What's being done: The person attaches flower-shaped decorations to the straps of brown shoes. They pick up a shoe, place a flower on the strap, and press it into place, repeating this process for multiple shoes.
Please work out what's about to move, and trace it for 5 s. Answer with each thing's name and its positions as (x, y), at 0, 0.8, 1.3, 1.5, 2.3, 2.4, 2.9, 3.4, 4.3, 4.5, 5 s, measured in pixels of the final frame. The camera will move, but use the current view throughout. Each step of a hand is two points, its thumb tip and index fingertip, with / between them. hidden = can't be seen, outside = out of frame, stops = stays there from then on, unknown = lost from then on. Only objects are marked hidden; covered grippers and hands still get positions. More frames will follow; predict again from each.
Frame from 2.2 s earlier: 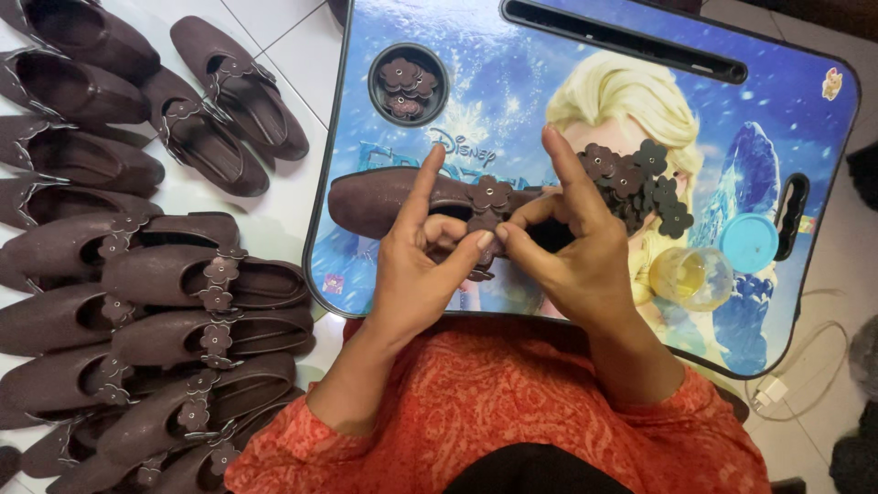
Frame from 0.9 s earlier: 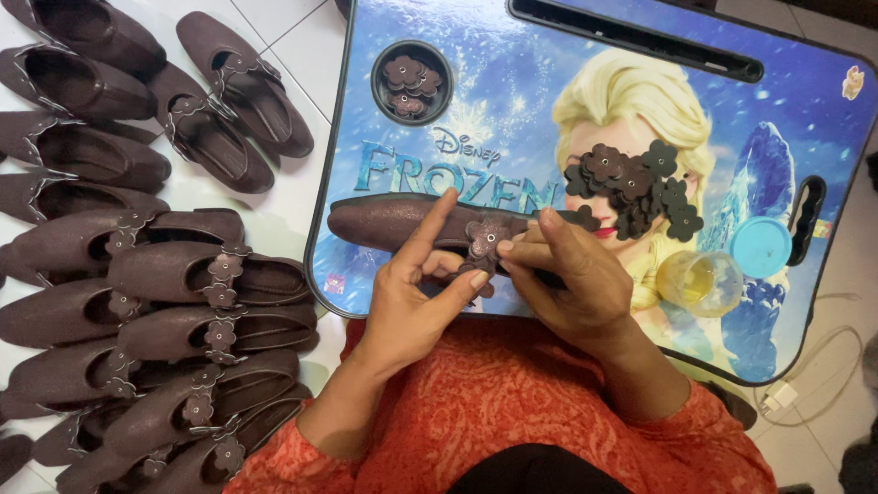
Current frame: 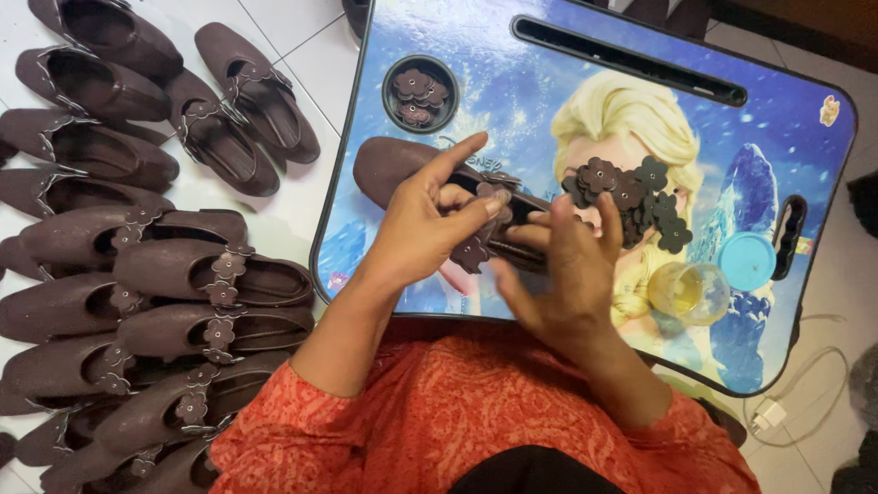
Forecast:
brown shoe with flower decorations: (464, 199) (474, 193) (472, 190) (475, 196) (761, 226) (866, 346) (751, 395) (764, 386) hidden hidden hidden
plain brown strap shoe: hidden hidden hidden hidden hidden hidden (770, 438) (762, 434) outside (714, 294) (499, 174)
left hand: (495, 204)/(481, 140) (479, 210)/(465, 136) (472, 217)/(456, 135) (469, 218)/(454, 137) (561, 227)/(554, 151) (559, 188)/(556, 166) (533, 176)/(530, 154) (535, 177)/(521, 149) (579, 246)/(599, 214) (604, 205)/(592, 128) (411, 132)/(357, 86)
right hand: (496, 258)/(568, 195) (460, 258)/(544, 156) (473, 262)/(538, 182) (535, 265)/(542, 199) (697, 357)/(833, 431) (732, 386)/outside (701, 393)/(789, 403) (696, 373)/(776, 411) (740, 436)/(822, 473) (755, 456)/outside (641, 211)/(621, 154)

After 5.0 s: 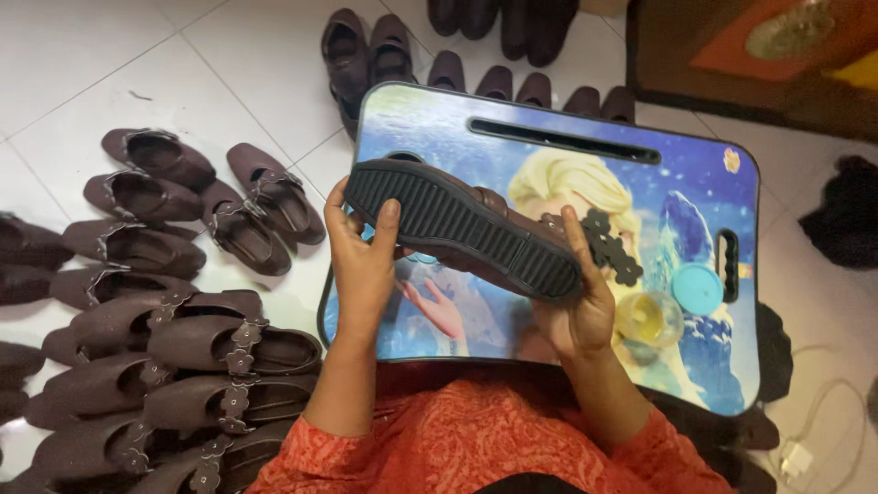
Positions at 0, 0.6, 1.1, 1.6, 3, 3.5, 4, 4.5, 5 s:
plain brown strap shoe: (464, 229) (458, 228) (490, 241) (491, 252) (487, 244) (488, 244) (487, 245) (489, 247) (483, 154)
plain brown strap shoe: (346, 58) (346, 58) (346, 58) (338, 36) (270, 84) (328, 104) (337, 111) (338, 109) (317, 136)
plain brown strap shoe: (391, 52) (391, 52) (391, 52) (391, 52) (306, 161) (357, 171) (372, 169) stops
left hand: (392, 204)/(351, 176) (392, 203)/(353, 176) (345, 123)/(323, 98) (382, 105)/(378, 41) (130, 163)/(178, 111) (199, 178)/(252, 132) (224, 165)/(279, 128) (225, 171)/(275, 132) (235, 213)/(275, 177)
right hand: (586, 249)/(566, 208) (579, 256)/(564, 211) (487, 343)/(494, 342) (479, 318)/(497, 287) (483, 328)/(533, 300) (483, 321)/(513, 306) (488, 327)/(535, 306) (486, 330)/(512, 313) (444, 236)/(469, 219)

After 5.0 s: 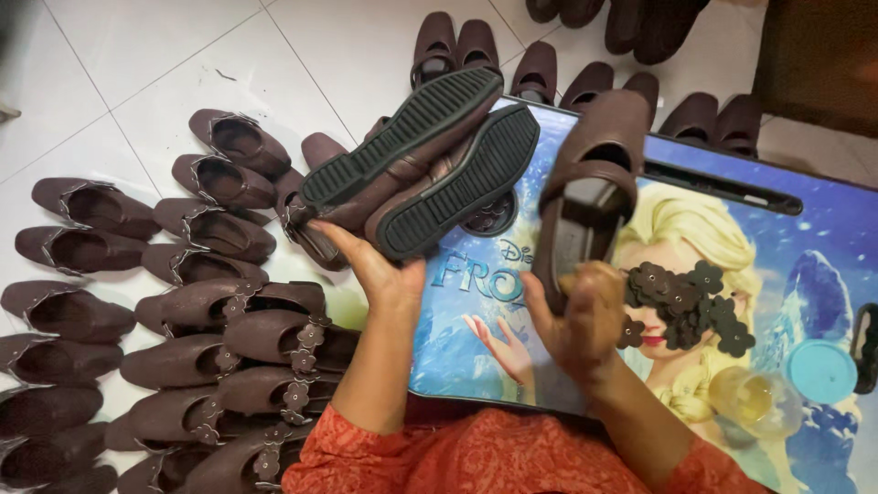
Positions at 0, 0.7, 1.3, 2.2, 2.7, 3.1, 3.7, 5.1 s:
plain brown strap shoe: (590, 199) (571, 200) (577, 189) (655, 213) (657, 222) (658, 230) (676, 224) (701, 229)
plain brown strap shoe: (398, 144) (393, 148) (441, 151) (497, 186) stops
plain brown strap shoe: (456, 185) (454, 196) (509, 175) (570, 203) stops
plain brown strap shoe: (434, 52) (434, 52) (434, 52) (434, 52) (434, 52) (417, 48) (212, 133) (279, 172)
plain brown strap shoe: (477, 49) (477, 49) (477, 49) (477, 49) (477, 49) (457, 61) (300, 110) (363, 153)
left hand: (311, 224)/(351, 183) (330, 239)/(351, 181) (488, 298)/(482, 264) (459, 237)/(439, 163) (491, 94)/(446, 64) (433, 83)/(433, 74) (315, 177)/(335, 159) (333, 202)/(353, 176)
right hand: (525, 275)/(564, 274) (506, 291)/(566, 252) (509, 302)/(516, 290) (596, 282)/(699, 281) (591, 290)/(695, 301) (589, 295)/(675, 290) (602, 284)/(685, 278) (610, 291)/(672, 283)

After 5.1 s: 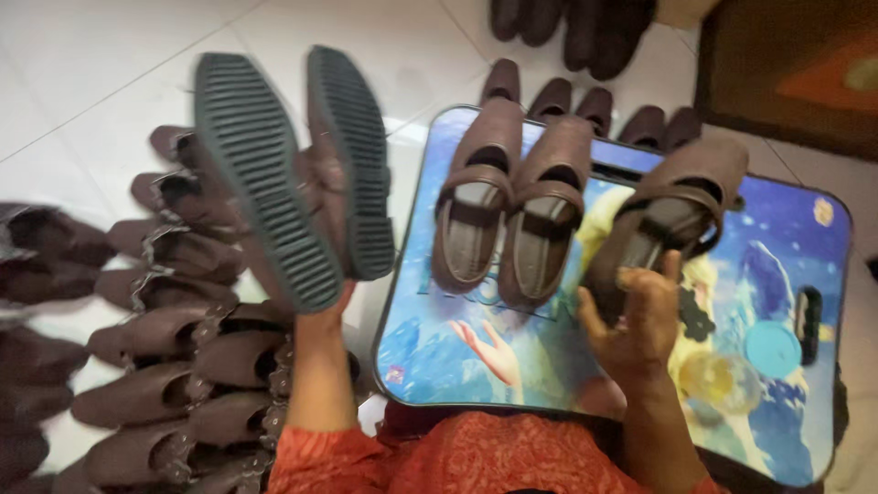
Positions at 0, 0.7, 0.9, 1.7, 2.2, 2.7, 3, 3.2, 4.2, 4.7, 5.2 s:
plain brown strap shoe: (664, 226) (636, 221) (638, 222) (611, 224) (630, 218) outside outside outside (872, 320) stops
plain brown strap shoe: (477, 195) (477, 195) (477, 195) (477, 195) (507, 174) outside outside outside (866, 233) stops
plain brown strap shoe: (546, 210) (546, 210) (546, 210) (546, 210) (578, 193) outside outside outside (864, 282) stops
plain brown strap shoe: (263, 185) (214, 243) (234, 239) (237, 281) (261, 264) (291, 267) (347, 216) (408, 226) (454, 223) (474, 231) (474, 231)
plain brown strap shoe: (348, 165) (309, 207) (328, 209) (308, 215) (314, 220) (339, 220) (398, 215) (446, 274) (494, 266) (543, 260) (538, 267)
clear cup of yellow glue: (719, 381) (719, 381) (719, 381) (719, 381) (719, 381) (719, 381) (719, 381) (719, 381) (719, 381) (724, 340) (746, 291)
left hand: (313, 215)/(332, 188) (235, 243)/(249, 209) (241, 244)/(254, 210) (273, 216)/(285, 188) (295, 207)/(306, 179) (328, 263)/(335, 233) (373, 284)/(376, 253) (402, 309)/(398, 277) (465, 301)/(455, 272) (548, 317)/(549, 293) (606, 335)/(598, 300)
right hand: (586, 288)/(644, 276) (497, 306)/(532, 229) (502, 298)/(530, 230) (457, 327)/(439, 256) (433, 263)/(457, 202) outside unknown

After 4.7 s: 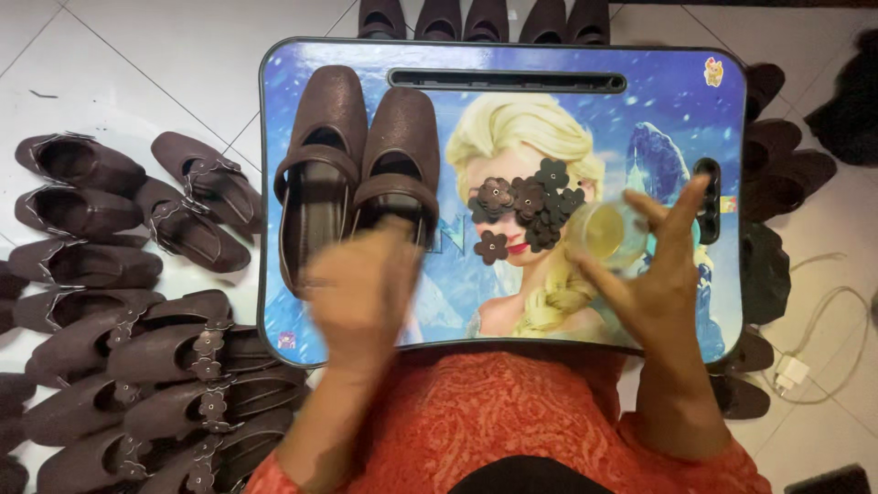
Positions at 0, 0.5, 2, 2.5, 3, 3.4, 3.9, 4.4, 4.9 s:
clear cup of yellow glue: (608, 235) (631, 179) stops
brown flower decoration: (491, 247) (491, 247) (506, 262) (531, 260) (531, 272) (528, 276) (521, 281) (513, 275) (498, 278)
left hand: (408, 252)/(395, 226) (503, 256)/(487, 222) (498, 261)/(502, 251) (515, 271)/(498, 209) (507, 284)/(489, 210) (503, 284)/(483, 213) (497, 284)/(483, 219) (493, 275)/(497, 233) (482, 274)/(488, 237)
right hand: (579, 256)/(709, 182) (588, 197)/(698, 120) (592, 251)/(625, 229) (579, 308)/(563, 282) (557, 294)/(538, 264) (551, 302)/(531, 281) (553, 305)/(535, 284) (609, 223)/(638, 184) (586, 207)/(625, 183)

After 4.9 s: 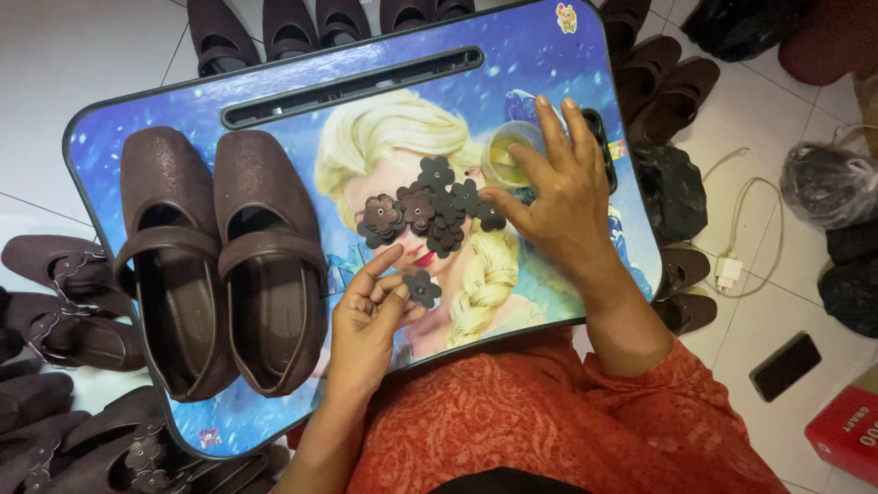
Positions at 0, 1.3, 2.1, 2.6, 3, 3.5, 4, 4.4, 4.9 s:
plain brown strap shoe: (270, 263) (270, 263) (270, 263) (270, 263) (270, 263) (270, 263) (258, 253) (337, 323) (341, 345)
brown flower decoration: (421, 290) (453, 278) (451, 291) (445, 283) (446, 290) (456, 311) (448, 252) (411, 323) (382, 351)
left hand: (403, 292)/(399, 251) (433, 294)/(425, 246) (433, 301)/(425, 251) (425, 293)/(416, 249) (424, 299)/(418, 254) (430, 312)/(430, 261) (347, 286)/(318, 266) (327, 380)/(318, 346) (367, 396)/(348, 346)
right hand: (483, 194)/(514, 157) (496, 297)/(470, 282) (484, 292)/(457, 277) (478, 312)/(450, 296) (494, 291)/(494, 241) (482, 296)/(522, 218) (472, 259)/(508, 168) (431, 309)/(435, 215) (403, 332)/(393, 241)

